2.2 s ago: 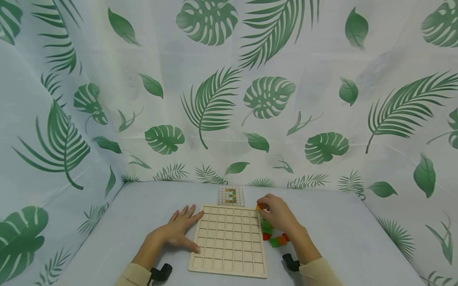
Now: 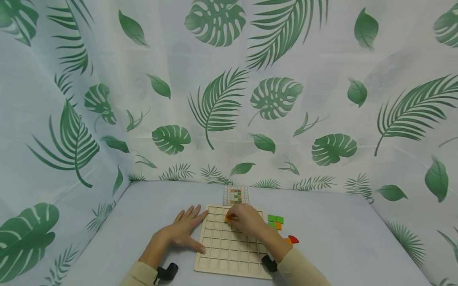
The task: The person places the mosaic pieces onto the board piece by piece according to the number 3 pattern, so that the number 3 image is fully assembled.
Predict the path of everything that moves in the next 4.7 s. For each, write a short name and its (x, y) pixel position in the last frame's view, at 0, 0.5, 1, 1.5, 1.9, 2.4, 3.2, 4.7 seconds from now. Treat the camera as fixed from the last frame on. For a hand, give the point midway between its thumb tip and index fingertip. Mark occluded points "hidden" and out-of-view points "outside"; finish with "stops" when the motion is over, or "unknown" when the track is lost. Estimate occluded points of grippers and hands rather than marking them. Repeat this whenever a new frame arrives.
right hand: (235, 219) (234, 219) (234, 219) (234, 219) (233, 220) (233, 220) (241, 213) (271, 205)

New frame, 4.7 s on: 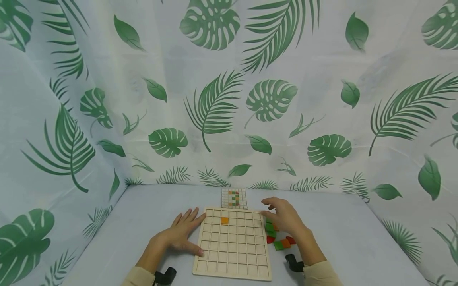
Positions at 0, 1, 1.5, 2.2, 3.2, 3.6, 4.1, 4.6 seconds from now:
green square tile: (269, 227) (269, 227) (269, 227) (269, 227) (263, 218) (258, 214) (253, 214) (245, 213)
right hand: (269, 206) (273, 223) (274, 227) (274, 228) (269, 218) (265, 215) (261, 215) (253, 215)

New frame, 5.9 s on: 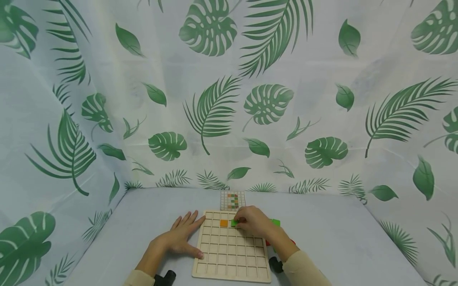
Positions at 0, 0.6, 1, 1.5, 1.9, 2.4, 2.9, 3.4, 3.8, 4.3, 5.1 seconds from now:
right hand: (242, 224) (240, 225) (239, 225) (239, 225) (239, 225) (242, 222) (260, 212) (276, 216) (284, 223) (290, 232) (296, 241)

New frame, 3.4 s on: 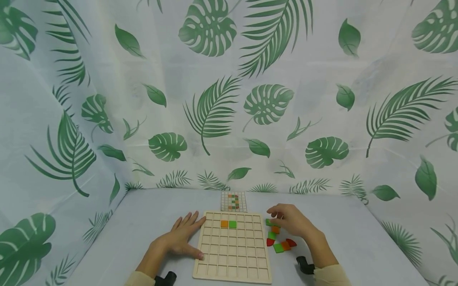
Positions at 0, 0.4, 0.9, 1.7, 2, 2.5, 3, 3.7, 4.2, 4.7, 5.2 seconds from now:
red quarter-circle tile: (291, 242) (291, 242) (291, 242) (290, 241) (289, 239) (288, 237) (287, 235) (279, 220) (271, 219) (258, 220) (252, 223)
right hand: (276, 217) (285, 224) (291, 233) (297, 242) (296, 241) (294, 239) (295, 237) (283, 222) (275, 220) (263, 220) (257, 222)

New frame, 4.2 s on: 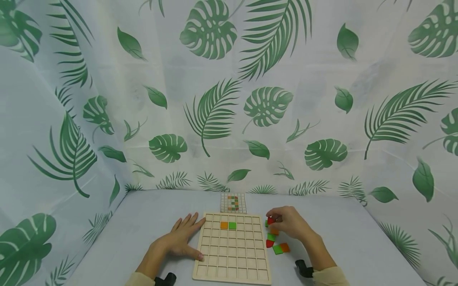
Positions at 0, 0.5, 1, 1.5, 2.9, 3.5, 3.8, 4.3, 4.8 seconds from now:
red quarter-circle tile: (270, 220) (258, 221) (252, 224) (245, 225) (240, 226) stops
right hand: (275, 221) (263, 222) (256, 224) (251, 224) stops

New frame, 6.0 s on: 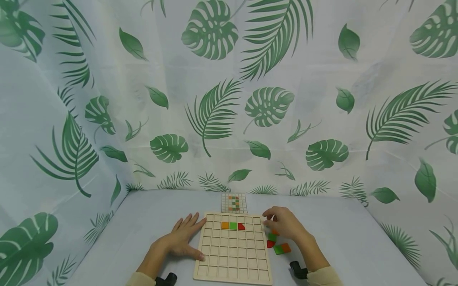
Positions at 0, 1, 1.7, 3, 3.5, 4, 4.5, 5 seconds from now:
green square tile: hidden (270, 222) (270, 223) (267, 226) (266, 224) (262, 224) (254, 225) (250, 227)
right hand: (270, 219) (275, 221) (275, 224) (274, 224) (273, 223) (269, 221) (261, 221) (256, 223)

